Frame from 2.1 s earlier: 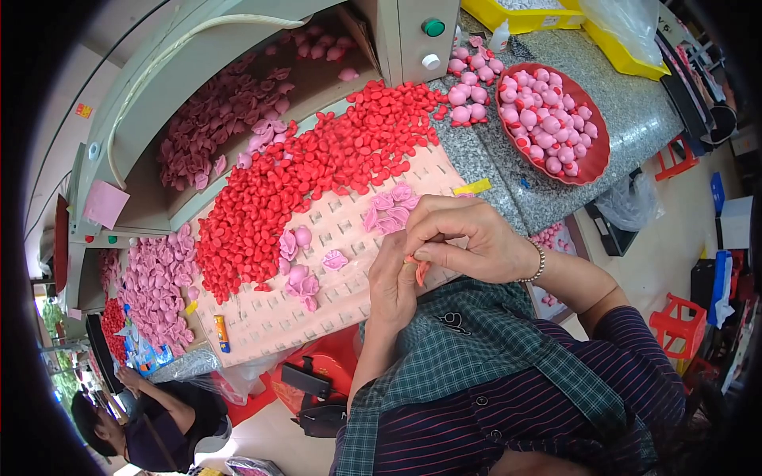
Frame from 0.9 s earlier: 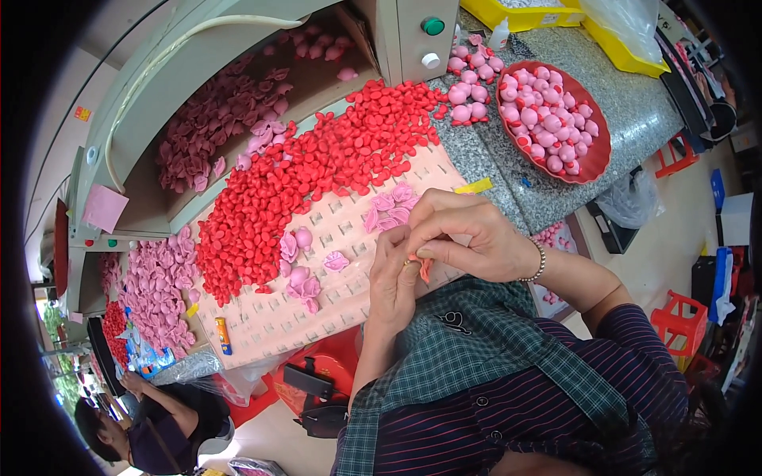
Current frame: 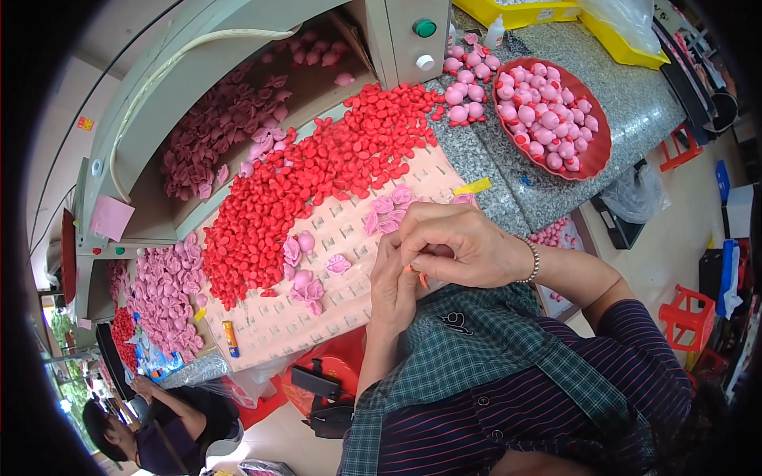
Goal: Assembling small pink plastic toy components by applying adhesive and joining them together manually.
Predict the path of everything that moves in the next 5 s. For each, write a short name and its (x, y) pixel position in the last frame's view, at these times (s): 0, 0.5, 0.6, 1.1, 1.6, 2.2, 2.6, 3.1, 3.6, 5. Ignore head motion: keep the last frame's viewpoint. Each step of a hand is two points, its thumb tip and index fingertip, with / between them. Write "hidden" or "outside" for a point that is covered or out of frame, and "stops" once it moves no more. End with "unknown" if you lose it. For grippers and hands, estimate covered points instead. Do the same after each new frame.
orange cloth: (419, 275) (434, 194) (445, 157) (467, 126) stops
white glue bottle with yellow tip: (411, 262) (413, 260) (415, 259) (415, 261) (414, 265) (391, 271) (380, 272) (354, 271) (337, 280) (346, 290)
pink toy shell with red base: hidden (463, 206) (463, 206) (463, 206) (466, 206) (429, 254) (421, 239) (422, 241) (413, 239) (406, 244)
left hand: (415, 259)/(423, 239) (421, 260)/(427, 239) (423, 261)/(428, 239) (421, 262)/(426, 241) (431, 264)/(420, 234) (418, 257)/(402, 244) (400, 270)/(375, 248) (343, 272)/(350, 256) (330, 282)/(333, 262) (346, 285)/(329, 278)
right hand: (420, 265)/(417, 263) (448, 184)/(439, 174) (468, 147)/(452, 142) (482, 158)/(474, 142) (465, 218)/(462, 191) (426, 272)/(416, 242) (428, 259)/(408, 220) (430, 255)/(410, 227) (420, 250)/(398, 221) (413, 260)/(390, 228)

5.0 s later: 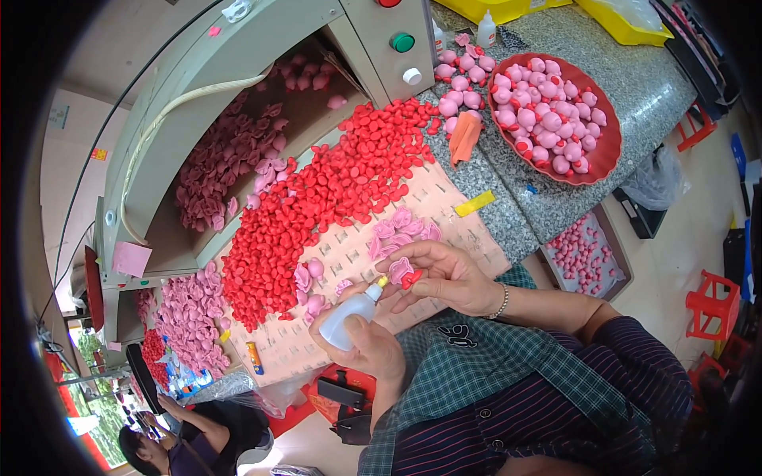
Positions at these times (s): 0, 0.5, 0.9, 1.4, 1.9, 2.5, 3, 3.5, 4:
white glue bottle with yellow tip: (350, 318) (352, 318) (340, 317) (336, 322) (304, 351) (273, 337) stops
left hand: (348, 315)/(334, 307) (348, 317)/(334, 304) (333, 317)/(328, 306) (328, 326)/(319, 307) (313, 351)/(295, 339) (282, 328)/(263, 333) (260, 359)/(243, 362) (259, 365)/(259, 358) (242, 373)/(253, 364)
right hand: (414, 286)/(390, 255) (413, 287)/(390, 257) (409, 285)/(387, 258) (415, 268)/(396, 237) (426, 265)/(405, 237) (413, 268)/(393, 239) stops

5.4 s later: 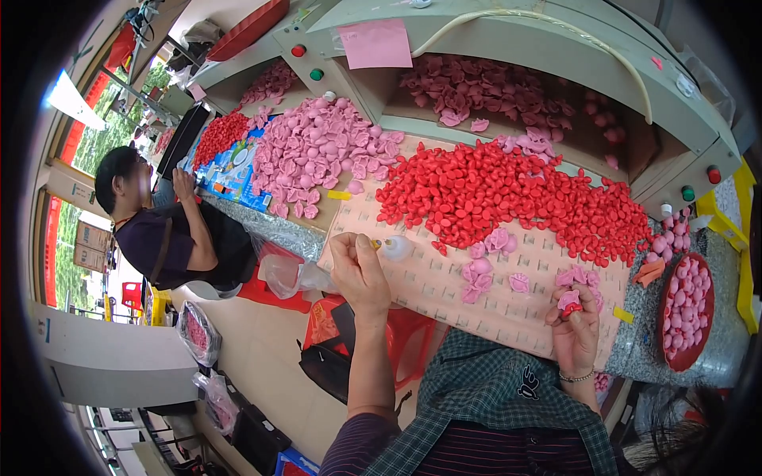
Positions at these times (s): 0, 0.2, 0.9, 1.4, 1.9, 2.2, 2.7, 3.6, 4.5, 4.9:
white glue bottle with yellow tip: (398, 248) (398, 248) (398, 248) (398, 248) (395, 249) (394, 263) (528, 307) (535, 304) (535, 310) (533, 312)
pink toy shell with red base: hidden hidden (570, 303) (571, 301) (571, 304) (576, 304) (587, 310) (580, 315) (579, 316) (570, 317)
orange and blue lighter: (375, 244) (364, 246) (357, 240) (366, 238) (363, 247) stops
left hand: (359, 237)/(360, 242) (347, 241)/(357, 245) (362, 239)/(351, 236) (365, 244)/(351, 235) (409, 256)/(380, 238) (409, 268)/(390, 249) (520, 309)/(527, 287) (531, 296)/(535, 284) (535, 308)/(525, 283) (533, 310)/(522, 287)

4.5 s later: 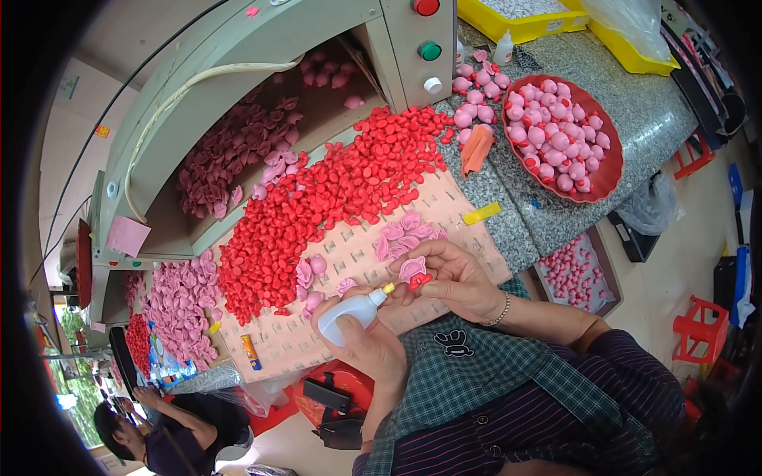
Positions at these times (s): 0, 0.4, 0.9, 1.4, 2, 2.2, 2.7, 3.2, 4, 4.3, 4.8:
left hand: (339, 320)/(332, 298) (339, 323)/(331, 305) (344, 319)/(336, 305) (341, 320)/(336, 308) (341, 318)/(330, 300) (341, 314)/(336, 305) (345, 311)/(338, 304) (343, 309)/(337, 301) stops
right hand: (425, 287)/(408, 254) (419, 295)/(399, 262) stops

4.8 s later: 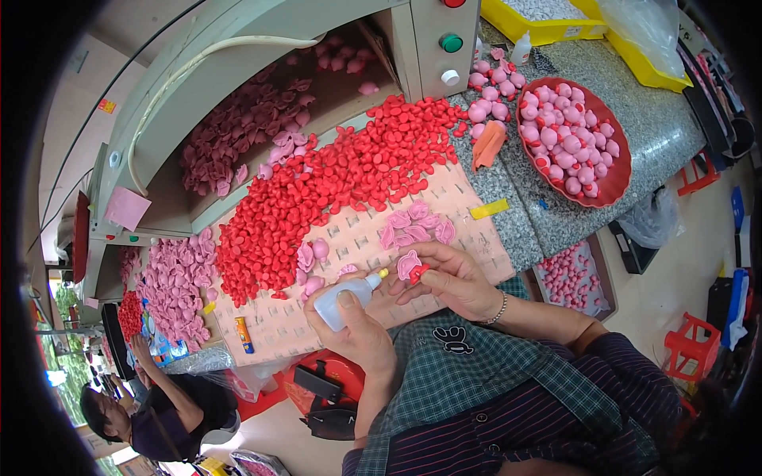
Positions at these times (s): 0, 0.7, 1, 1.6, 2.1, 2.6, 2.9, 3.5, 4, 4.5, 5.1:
white glue bottle with yellow tip: (346, 301) (348, 304) (350, 305) (353, 309) (358, 308) (362, 308) (363, 310) (365, 311) (366, 311) (365, 311) (362, 304)
pink toy shell with red base: (411, 267) (412, 267) (412, 266) (414, 261) (415, 261) (415, 260) (416, 258) (417, 255) stops
left hand: (340, 293)/(329, 283) (344, 295)/(333, 288) (347, 297)/(333, 287) (351, 300)/(337, 294) (361, 299)/(342, 298) (368, 298)/(344, 298) (371, 300)/(346, 299) (374, 300)/(347, 302) (375, 299)/(348, 303) (368, 302)/(344, 301) (359, 298)/(344, 294)
right hand: (424, 273)/(402, 249) (423, 277)/(402, 249) (422, 278)/(403, 248) (424, 274)/(408, 242) (426, 272)/(410, 242) (426, 273)/(410, 243) (426, 270)/(410, 241) (426, 267)/(412, 235) stops

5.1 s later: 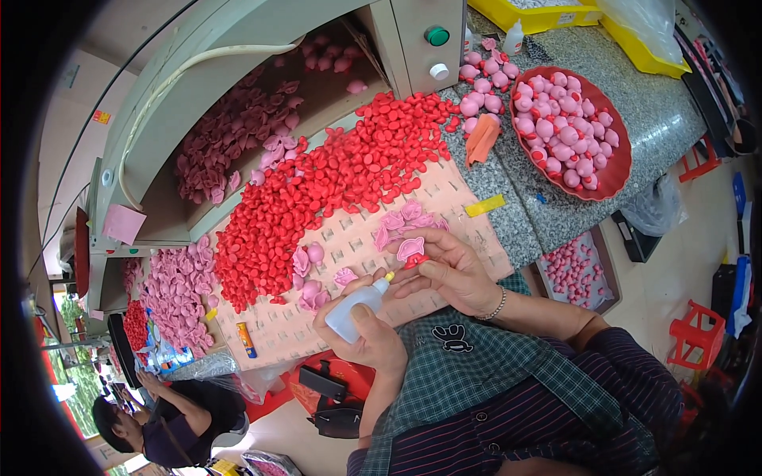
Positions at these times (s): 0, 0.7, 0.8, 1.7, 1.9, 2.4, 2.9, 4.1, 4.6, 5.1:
white glue bottle with yellow tip: (357, 309) (357, 308) (358, 308) (361, 307) (365, 303) (364, 300) (365, 299) (372, 303) (378, 308) (386, 315)
left hand: (353, 304)/(339, 299) (358, 299)/(341, 297) (359, 298)/(341, 296) (358, 302)/(342, 295) (361, 297)/(346, 290) (363, 293)/(345, 287) (365, 290)/(347, 286) (380, 294)/(353, 291) (391, 297)/(359, 296) (401, 303)/(370, 303)

